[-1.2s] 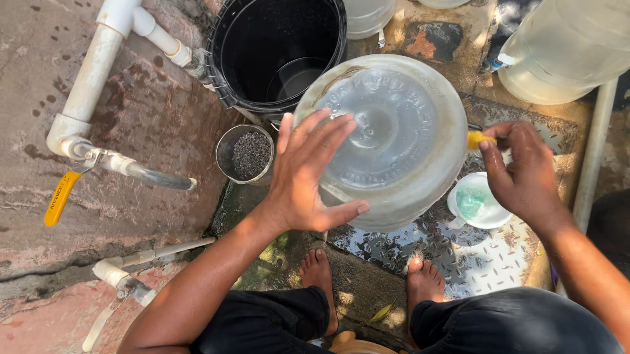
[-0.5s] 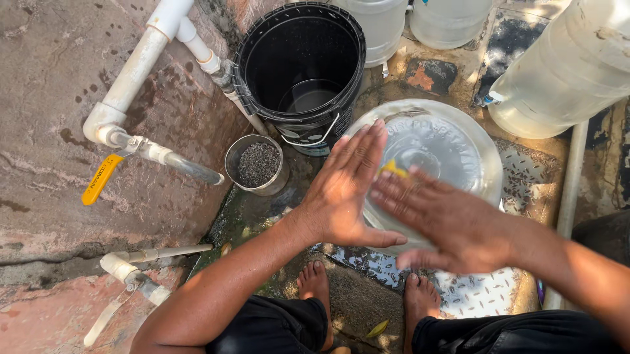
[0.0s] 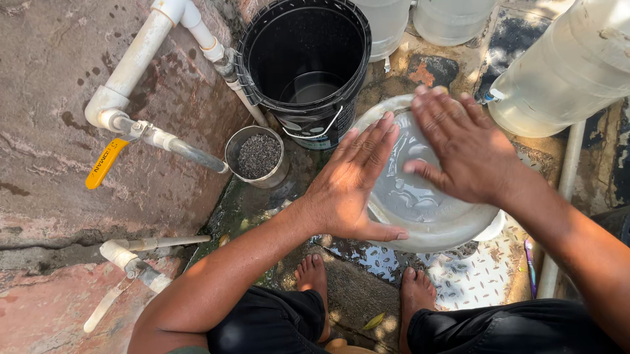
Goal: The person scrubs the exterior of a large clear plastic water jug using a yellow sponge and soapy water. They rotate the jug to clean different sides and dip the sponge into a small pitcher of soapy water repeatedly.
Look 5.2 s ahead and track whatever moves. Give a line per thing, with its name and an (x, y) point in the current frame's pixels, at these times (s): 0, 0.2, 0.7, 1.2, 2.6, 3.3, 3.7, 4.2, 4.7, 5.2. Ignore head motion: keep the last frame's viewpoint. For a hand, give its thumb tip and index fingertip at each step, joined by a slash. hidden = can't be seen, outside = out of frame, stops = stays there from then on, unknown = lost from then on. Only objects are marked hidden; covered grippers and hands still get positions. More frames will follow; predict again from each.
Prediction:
large clear plastic water jug: (425, 171) (427, 173) (412, 153) (437, 153) (419, 149) (424, 143) (417, 149) (431, 159) (438, 170) (452, 184)
small yellow sponge: (397, 139) (398, 128) (478, 133) (470, 143) (517, 171) (477, 190) (480, 153) (473, 151) (460, 126) (447, 100)
left hand: (400, 238)/(388, 132) (401, 238)/(388, 129) (420, 221)/(394, 130) (402, 226)/(412, 154) (400, 233)/(428, 187) (405, 230)/(428, 158) (409, 227)/(430, 163) (411, 241)/(445, 186) (405, 253)/(447, 208) (405, 266)/(454, 229)
right hand: (401, 181)/(412, 112) (385, 198)/(386, 124) (460, 212)/(460, 147) (453, 223)/(447, 152) (525, 187)/(520, 176) (488, 203)/(488, 195) (481, 173)/(474, 162) (471, 151)/(457, 142) (449, 169)/(435, 158) (447, 118)/(411, 91)

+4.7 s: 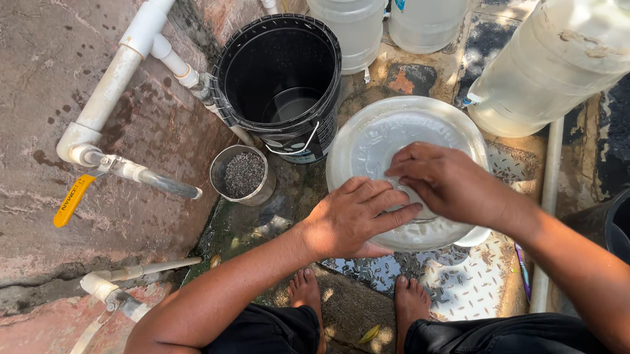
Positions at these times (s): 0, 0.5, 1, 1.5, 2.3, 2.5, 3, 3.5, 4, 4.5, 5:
large clear plastic water jug: (408, 173) (422, 185) (405, 177) (427, 178) (424, 184) (432, 179) (415, 178) (378, 155) (389, 140) (406, 142) (395, 153)
small yellow sponge: (422, 130) (407, 107) (384, 139) (354, 164) (411, 128) (387, 148) (412, 175) (452, 152) (455, 153) (459, 155) (369, 143)
left hand: (385, 255)/(418, 209) (386, 268)/(427, 229) (396, 267)/(429, 218) (388, 255)/(414, 204) (396, 255)/(401, 194) (375, 241)/(396, 193) (369, 246)/(398, 212) (369, 228)/(382, 184) (370, 219)/(374, 158) (388, 224)/(382, 139) (371, 231)/(370, 147)
right hand: (417, 171)/(403, 162) (410, 123)/(373, 100) (408, 162)/(387, 142) (403, 156)/(377, 149) (427, 138)/(417, 133) (412, 159)/(399, 148) (429, 167)/(417, 160) (470, 171)/(467, 164) (442, 224)/(442, 219) (455, 189)/(452, 177) (390, 185)/(379, 137)

